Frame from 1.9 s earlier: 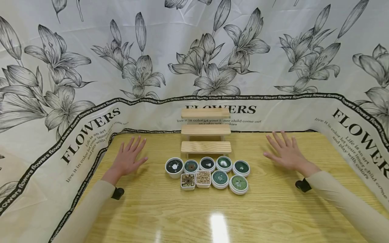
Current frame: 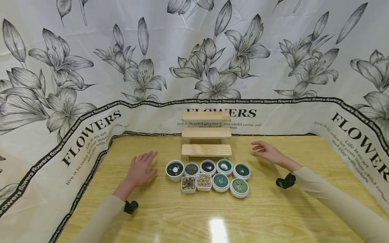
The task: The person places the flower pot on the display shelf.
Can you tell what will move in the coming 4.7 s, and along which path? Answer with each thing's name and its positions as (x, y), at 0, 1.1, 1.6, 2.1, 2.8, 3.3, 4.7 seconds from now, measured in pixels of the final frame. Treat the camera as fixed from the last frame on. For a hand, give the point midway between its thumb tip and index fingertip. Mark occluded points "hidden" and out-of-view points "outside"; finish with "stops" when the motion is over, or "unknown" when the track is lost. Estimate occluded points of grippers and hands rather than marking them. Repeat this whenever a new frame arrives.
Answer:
round white pot with white plant: (175, 171) (175, 171) (175, 171) (175, 171) (175, 170) (174, 169) (180, 154)
left hand: (164, 159) (174, 167) (180, 168) (181, 168) (182, 169) (180, 167) (185, 152)
right hand: (256, 147) (242, 146) (238, 145) (235, 146) stops

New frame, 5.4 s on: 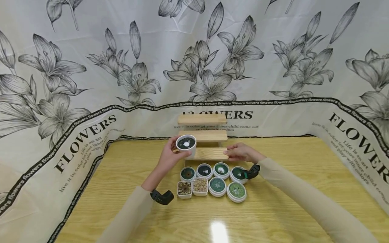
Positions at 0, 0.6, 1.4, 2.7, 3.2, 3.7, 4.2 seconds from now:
round white pot with white plant: (187, 146) (196, 136) (204, 125) (217, 109) (219, 111) stops
left hand: (192, 143) (202, 134) (210, 122) (222, 107) stops

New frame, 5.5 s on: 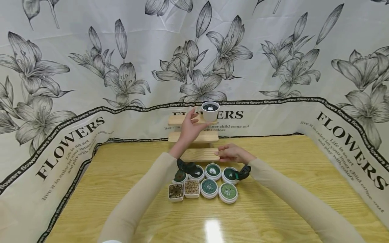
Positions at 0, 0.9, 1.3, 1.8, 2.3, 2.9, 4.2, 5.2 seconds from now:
left hand: (207, 115) (200, 129) (197, 138) (194, 153) (187, 166) (180, 172) (180, 187) (181, 191)

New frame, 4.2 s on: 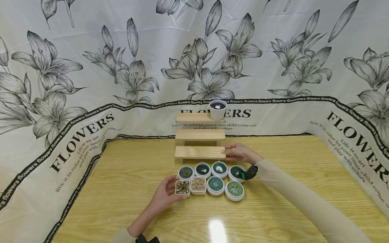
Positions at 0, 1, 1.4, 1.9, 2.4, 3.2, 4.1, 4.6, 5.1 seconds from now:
square white pot with brown pebbles: (183, 188) (183, 189) (183, 189) (182, 188) (184, 182) (187, 168) (199, 151) (202, 145) (201, 131)
left hand: (187, 184) (188, 187) (188, 189) (187, 188) (189, 182) (193, 168) (204, 151) (207, 144) (206, 131)

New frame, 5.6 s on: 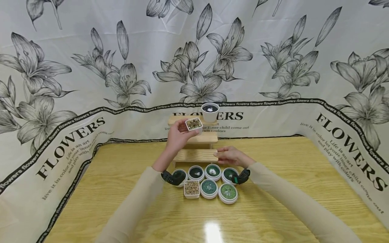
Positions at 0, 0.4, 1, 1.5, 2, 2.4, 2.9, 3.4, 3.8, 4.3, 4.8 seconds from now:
square white pot with brown pebbles: (194, 126) (193, 120) (192, 116) (193, 115) stops
left hand: (199, 125) (198, 119) (197, 115) (197, 113) (196, 114) (197, 113) (194, 114) (190, 118) (189, 126) (188, 136) (186, 147)

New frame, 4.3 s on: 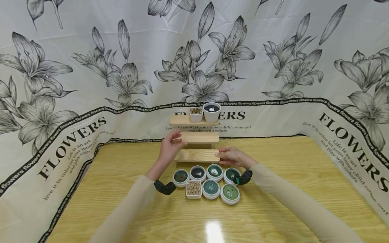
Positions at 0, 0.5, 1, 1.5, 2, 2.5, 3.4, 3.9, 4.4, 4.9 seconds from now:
left hand: (190, 136) (187, 147) (187, 158) (184, 165) (187, 172) (189, 176) (188, 175) (189, 175) (187, 177) (184, 174)

